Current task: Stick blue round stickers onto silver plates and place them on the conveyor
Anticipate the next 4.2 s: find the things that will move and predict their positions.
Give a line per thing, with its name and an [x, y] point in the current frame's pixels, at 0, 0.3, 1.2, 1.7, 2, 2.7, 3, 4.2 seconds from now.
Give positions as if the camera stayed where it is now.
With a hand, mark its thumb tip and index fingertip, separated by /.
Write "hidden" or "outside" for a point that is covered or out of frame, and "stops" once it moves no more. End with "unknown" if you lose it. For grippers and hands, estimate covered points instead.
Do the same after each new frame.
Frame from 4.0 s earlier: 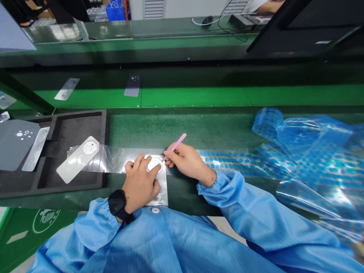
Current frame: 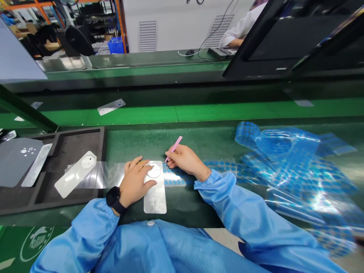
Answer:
pink tweezers: [174, 149] [177, 150] [169, 154] [169, 154] [169, 154] [168, 154] [170, 156] [175, 159]
blue round sticker: hidden [164, 168] [157, 171] [156, 171] [157, 170] [158, 171] [157, 171] hidden
left hand: [153, 182]/[153, 169] [155, 183]/[154, 169] [155, 184]/[154, 171] [155, 184]/[155, 171] stops
right hand: [164, 154]/[167, 157] [163, 154]/[167, 159] [158, 160]/[161, 163] [158, 160]/[161, 162] [160, 160]/[161, 163] [160, 160]/[161, 162] [160, 162]/[162, 164] [165, 162]/[164, 166]

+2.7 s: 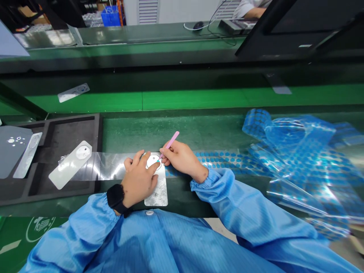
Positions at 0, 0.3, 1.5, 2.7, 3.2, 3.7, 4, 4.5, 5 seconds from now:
pink tweezers: [169, 144] [171, 146] [177, 149] [180, 129] [177, 142] [177, 145] [177, 143] [177, 143] [164, 145]
silver plate: [157, 180] [157, 180] [156, 181] [138, 101] stops
silver plate: [71, 165] [71, 165] [71, 165] hidden hidden [118, 184] [141, 178] [145, 181] [148, 182]
blue round sticker: [159, 163] [158, 163] hidden [141, 93] stops
blue round sticker: hidden hidden hidden hidden hidden hidden hidden [165, 161] [153, 165]
right hand: [161, 150]/[162, 153] [161, 152]/[162, 155] [166, 152]/[165, 157] [169, 141]/[170, 140] [170, 153]/[171, 156] [165, 148]/[168, 153] [166, 148]/[170, 149] [166, 147]/[169, 151] [155, 150]/[157, 154]

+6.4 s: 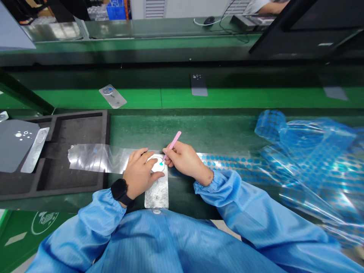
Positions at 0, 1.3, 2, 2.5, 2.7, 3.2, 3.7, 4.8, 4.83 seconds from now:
pink tweezers: [172, 145] [172, 144] [172, 147] [176, 154] [178, 155] [176, 156] [176, 160] [165, 123] [168, 111]
silver plate: [157, 182] [157, 182] [160, 183] [161, 182] [161, 182] [162, 182] [162, 183] [159, 154] [159, 142]
blue round sticker: [161, 163] [161, 163] [162, 164] [162, 164] [162, 164] [162, 163] [162, 164] [161, 137] [163, 125]
left hand: [161, 174]/[157, 162] [162, 173]/[158, 164] [161, 173]/[161, 169] [161, 172]/[161, 168] [161, 172]/[161, 168] [161, 172]/[162, 167] [161, 172]/[162, 167] [149, 165]/[144, 158] [145, 162]/[141, 154]
right hand: [163, 150]/[165, 154] [163, 150]/[165, 154] [162, 152]/[164, 155] [167, 158]/[166, 162] [167, 158]/[166, 163] [165, 158]/[164, 163] [166, 161]/[163, 165] [161, 132]/[162, 128] [162, 122]/[163, 119]

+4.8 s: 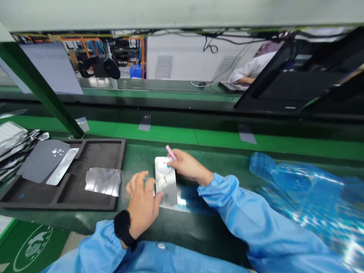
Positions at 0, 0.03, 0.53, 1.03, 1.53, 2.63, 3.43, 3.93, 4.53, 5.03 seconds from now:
pink tweezers: [172, 154] [174, 145] [195, 136] [215, 166] [193, 183] [192, 182] [176, 175] stops
silver plate: [166, 180] [166, 169] [94, 126] stops
silver plate: [146, 123] [146, 123] [145, 117] [137, 114] [159, 199] [163, 210] stops
blue round sticker: [168, 165] [170, 156] [168, 126] stops
blue round sticker: hidden hidden hidden hidden hidden [179, 199] [165, 192] stops
left hand: [156, 189]/[153, 182] [153, 185]/[151, 178] [151, 120]/[147, 116] [137, 109]/[132, 112] [151, 200]/[153, 198] [164, 205]/[163, 191] [165, 208]/[159, 200] [164, 208]/[158, 201] [165, 208]/[158, 201] [164, 207]/[162, 198]
right hand: [168, 161]/[169, 158] [169, 153]/[170, 151] [188, 142]/[189, 141] [207, 164]/[200, 170] [181, 185]/[184, 190] [179, 183]/[185, 191] [167, 179]/[169, 184] stops

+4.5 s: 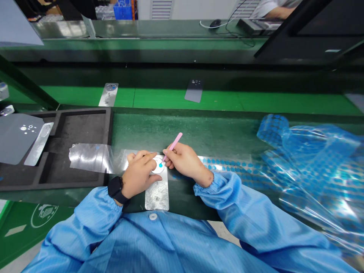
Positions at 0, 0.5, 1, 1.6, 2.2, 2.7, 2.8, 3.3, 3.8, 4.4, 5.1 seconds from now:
pink tweezers: [172, 147] [173, 146] [178, 147] [175, 157] [182, 146] [154, 149] [156, 147] [148, 69] [150, 62] [194, 146] [187, 158]
silver plate: [157, 184] [157, 183] [159, 183] [159, 182] [157, 187] [150, 193] [145, 193] [89, 76] stops
silver plate: [194, 90] [194, 90] [194, 90] [194, 90] [194, 90] [194, 90] [194, 90] [145, 90] [149, 82] [154, 188] [164, 191]
left hand: [160, 179]/[153, 173] [159, 178]/[157, 170] [160, 176]/[161, 169] [159, 176]/[161, 168] [159, 176]/[158, 163] [159, 170]/[155, 162] [159, 168]/[153, 161] [148, 165]/[148, 158] [136, 155]/[135, 150] [149, 163]/[149, 147] [160, 175]/[161, 159]
right hand: [162, 152]/[165, 156] [163, 152]/[164, 156] [167, 152]/[168, 155] [165, 159]/[164, 163] [172, 152]/[168, 156] [160, 167]/[159, 159] [161, 160]/[161, 155] [136, 79]/[144, 76] [151, 81]/[150, 84] [186, 146]/[183, 153] [177, 164]/[177, 167]

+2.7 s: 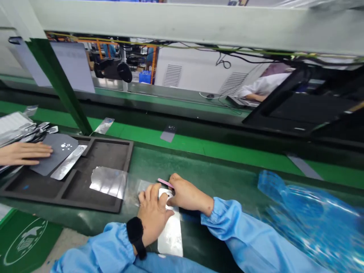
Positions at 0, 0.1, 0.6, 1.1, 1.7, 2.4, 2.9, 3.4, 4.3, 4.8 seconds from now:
pink tweezers: [166, 184] [168, 182] [166, 119] [169, 116] [203, 188] [196, 199] [195, 191] [185, 188] [183, 188] [189, 190]
silver plate: [169, 223] [167, 220] [134, 122] stops
silver plate: [168, 133] [168, 133] [163, 134] [168, 130] [160, 215] [165, 226] stops
blue round sticker: hidden hidden hidden hidden hidden hidden [181, 209] [175, 207] stops
left hand: [168, 207]/[166, 196] [169, 205]/[164, 195] [158, 198]/[161, 191] [151, 186]/[151, 181] [162, 196]/[162, 181] [169, 213]/[170, 195] [168, 216]/[170, 200] [170, 216]/[170, 205] [169, 215]/[170, 208] [171, 215]/[174, 212]
right hand: [170, 203]/[169, 194] [171, 196]/[172, 191] [156, 123]/[161, 122] [168, 128]/[167, 129] [196, 186]/[193, 193] [186, 204]/[186, 207] [183, 194]/[186, 201] [175, 193]/[177, 200] [175, 194]/[176, 200] [178, 196]/[178, 199]

